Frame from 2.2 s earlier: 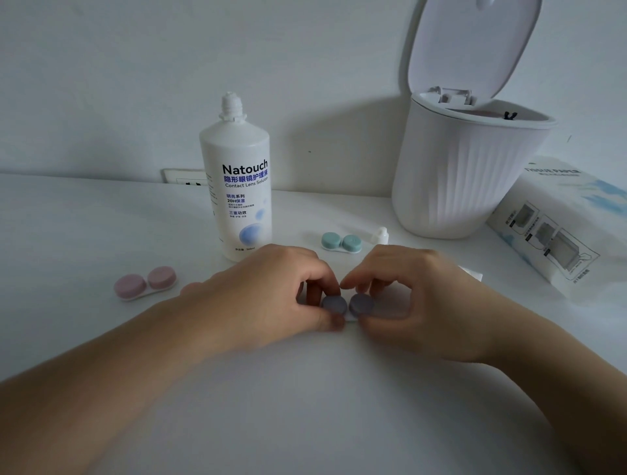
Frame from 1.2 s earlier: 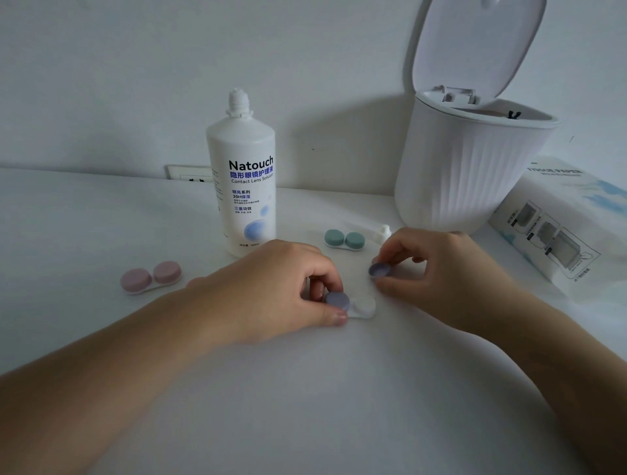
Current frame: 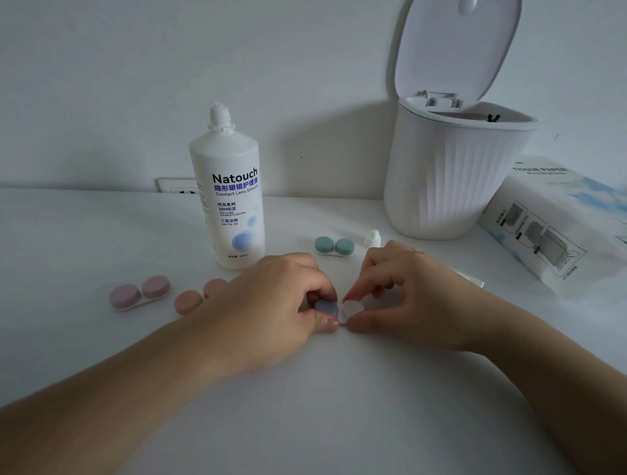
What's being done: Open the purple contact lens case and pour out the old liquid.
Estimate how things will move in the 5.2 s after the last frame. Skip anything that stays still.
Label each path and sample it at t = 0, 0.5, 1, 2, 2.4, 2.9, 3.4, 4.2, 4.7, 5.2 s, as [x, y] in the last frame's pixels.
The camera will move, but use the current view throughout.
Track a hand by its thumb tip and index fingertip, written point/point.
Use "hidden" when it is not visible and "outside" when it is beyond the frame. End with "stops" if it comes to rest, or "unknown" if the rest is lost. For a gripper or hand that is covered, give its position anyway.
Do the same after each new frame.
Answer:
purple lens case cap: [326, 309] [326, 308] [336, 316] [325, 310] [326, 306] [331, 308] [328, 306] [328, 306] [322, 268] [319, 271]
left hand: [346, 321]/[340, 302] [340, 313]/[333, 308] [345, 321]/[322, 318] [322, 318]/[340, 293] [352, 313]/[334, 293] [359, 318]/[351, 276] [349, 315]/[353, 280] [343, 315]/[351, 291] [334, 278]/[333, 272] [327, 278]/[329, 261]

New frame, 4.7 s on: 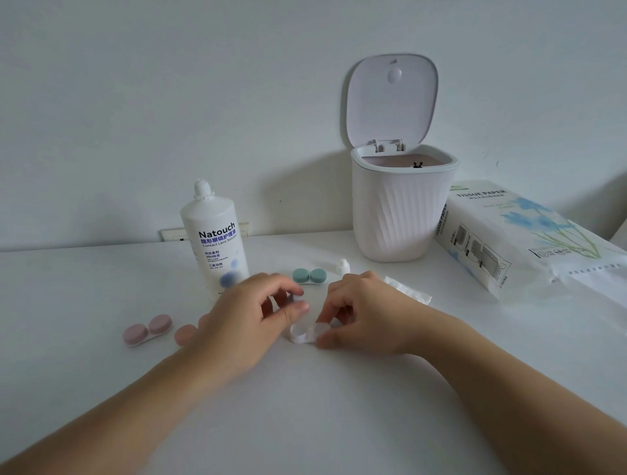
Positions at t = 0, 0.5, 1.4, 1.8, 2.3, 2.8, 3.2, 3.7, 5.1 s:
white contact lens case base: [311, 333] [310, 332] [311, 331] [310, 332] [310, 332] [309, 332] [309, 330] [313, 308] [389, 150]
left hand: [303, 304]/[301, 299] [301, 304]/[303, 290] [308, 343]/[303, 328] [307, 343]/[299, 336] [307, 343]/[302, 334] [306, 342]/[300, 337] [305, 338]/[299, 333] [308, 316]/[304, 312] [380, 154]/[381, 142]
right hand: [312, 339]/[320, 325] [313, 339]/[318, 324] [314, 338]/[315, 322] [351, 278]/[344, 269] [392, 314]/[377, 276] [391, 293]/[400, 285] [390, 284]/[415, 282] [415, 290]/[428, 283] [401, 287]/[412, 289]

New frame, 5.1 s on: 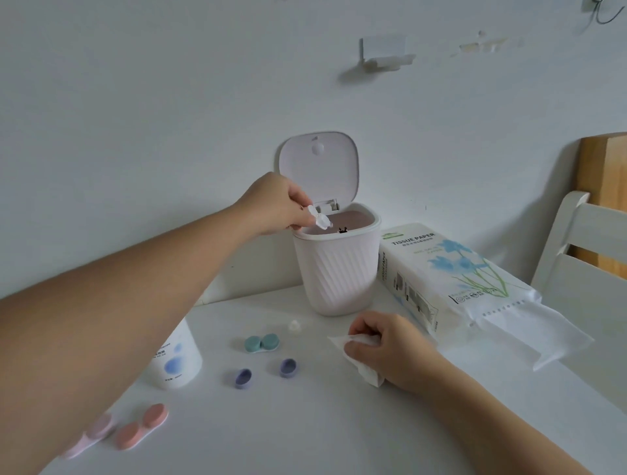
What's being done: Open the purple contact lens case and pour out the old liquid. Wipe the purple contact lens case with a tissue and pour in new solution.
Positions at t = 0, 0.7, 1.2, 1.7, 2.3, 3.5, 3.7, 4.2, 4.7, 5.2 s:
white contact lens case base: [318, 216] [330, 214] [328, 212] [325, 208] [295, 203] [263, 375] [266, 377] [266, 378] [266, 387] [266, 393]
white tissue: [361, 353] [362, 352] [362, 351] [363, 352] [361, 352] [244, 365] [231, 391] [233, 408] [232, 416] [230, 434]
left hand: [311, 221]/[311, 210] [322, 202]/[328, 213] [311, 191]/[319, 205] [305, 184]/[319, 198] [288, 214]/[287, 203] [261, 395]/[258, 369] [262, 396]/[260, 367] [261, 390]/[259, 368] [268, 393]/[256, 381] [271, 396]/[267, 374]
right hand: [346, 345]/[355, 346] [346, 344]/[355, 346] [347, 345]/[354, 344] [346, 346]/[350, 338] [345, 342]/[349, 335] [287, 368]/[297, 359] [295, 351]/[291, 367] [281, 383]/[275, 371] [280, 377]/[277, 392] [276, 400]/[277, 413]

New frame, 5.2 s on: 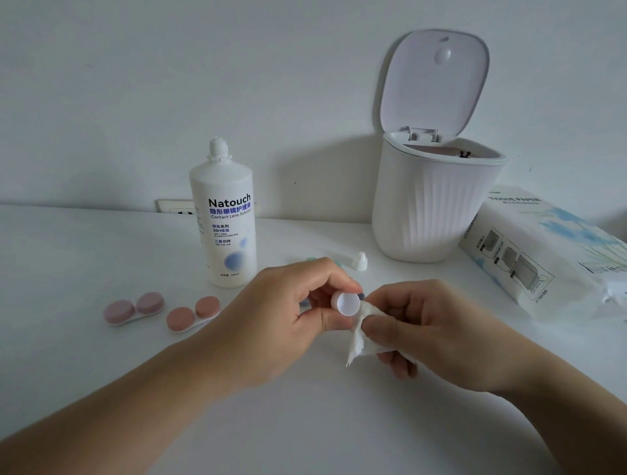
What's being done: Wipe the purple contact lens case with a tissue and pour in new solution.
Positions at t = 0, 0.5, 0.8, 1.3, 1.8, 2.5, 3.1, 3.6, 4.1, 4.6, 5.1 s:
white contact lens case base: [356, 309] [357, 299] [347, 317] [338, 284] [336, 285] [344, 295] [353, 302] [360, 303] [360, 307] [354, 309] [338, 277]
white tissue: [363, 331] [369, 294] [357, 334] [385, 271] [374, 277] [362, 306] [363, 315] [373, 295] [371, 295] [363, 318] [410, 267]
left hand: [360, 315]/[363, 288] [374, 318]/[335, 291] [351, 327]/[358, 306] [343, 293]/[343, 260] [335, 299]/[346, 256] [354, 314]/[357, 279] [349, 309]/[365, 280] [368, 319]/[360, 293] [373, 336]/[356, 296] [351, 322]/[357, 293] [332, 295]/[327, 275]
right hand: [363, 321]/[360, 336] [372, 289]/[362, 313] [355, 334]/[355, 345] [391, 266]/[377, 273] [389, 271]/[370, 277] [360, 293]/[352, 313] [362, 307]/[384, 339] [372, 293]/[387, 328] [371, 293]/[383, 329] [364, 316]/[381, 341] [413, 256]/[401, 250]

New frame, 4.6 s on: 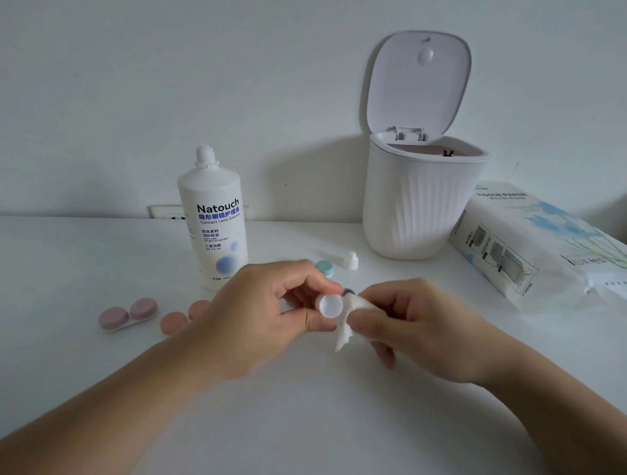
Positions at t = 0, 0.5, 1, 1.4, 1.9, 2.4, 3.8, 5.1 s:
white contact lens case base: [342, 309] [326, 277] [324, 274] [323, 269] [328, 283] [345, 269] [333, 272] [325, 282]
white tissue: [351, 316] [398, 265] [407, 284] hidden hidden hidden hidden hidden
Natouch lens solution bottle: [214, 224] [214, 224] [214, 224] [214, 224] [214, 224] [214, 224] [242, 244] [244, 239]
left hand: [339, 321]/[344, 293] [321, 295]/[315, 276] [324, 286]/[314, 276] [334, 280]/[319, 263] [328, 299]/[316, 275] [211, 203]/[171, 153] [246, 274]/[251, 215] [230, 260]/[253, 213]
right hand: [351, 315]/[369, 338] [400, 254]/[388, 249] [417, 268]/[405, 264] [341, 277]/[332, 258] [340, 297]/[337, 281] [354, 276]/[353, 272] [342, 284]/[339, 266] [335, 300]/[333, 280]

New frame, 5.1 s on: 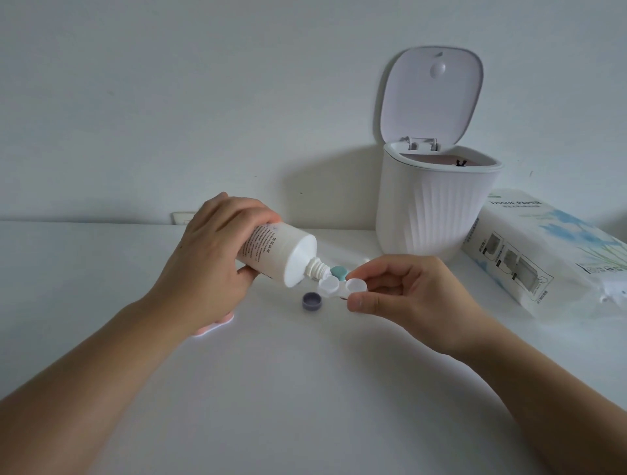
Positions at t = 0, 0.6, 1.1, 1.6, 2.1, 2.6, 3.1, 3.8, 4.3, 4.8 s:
left hand: [250, 265]/[272, 221] [239, 261]/[272, 221] [239, 260]/[274, 222] [239, 262]/[272, 221] [234, 260]/[271, 218] [235, 257]/[269, 218] [249, 264]/[266, 218] [238, 260]/[269, 219] [253, 262]/[268, 218] [256, 270]/[258, 212]
right hand: [352, 304]/[349, 285] [345, 302]/[346, 284] [344, 302]/[347, 286] [347, 298]/[347, 285] [346, 298]/[348, 287] [346, 296]/[346, 285] [350, 287]/[349, 278] [348, 293]/[347, 279] [348, 287]/[349, 276] [352, 294]/[352, 286]

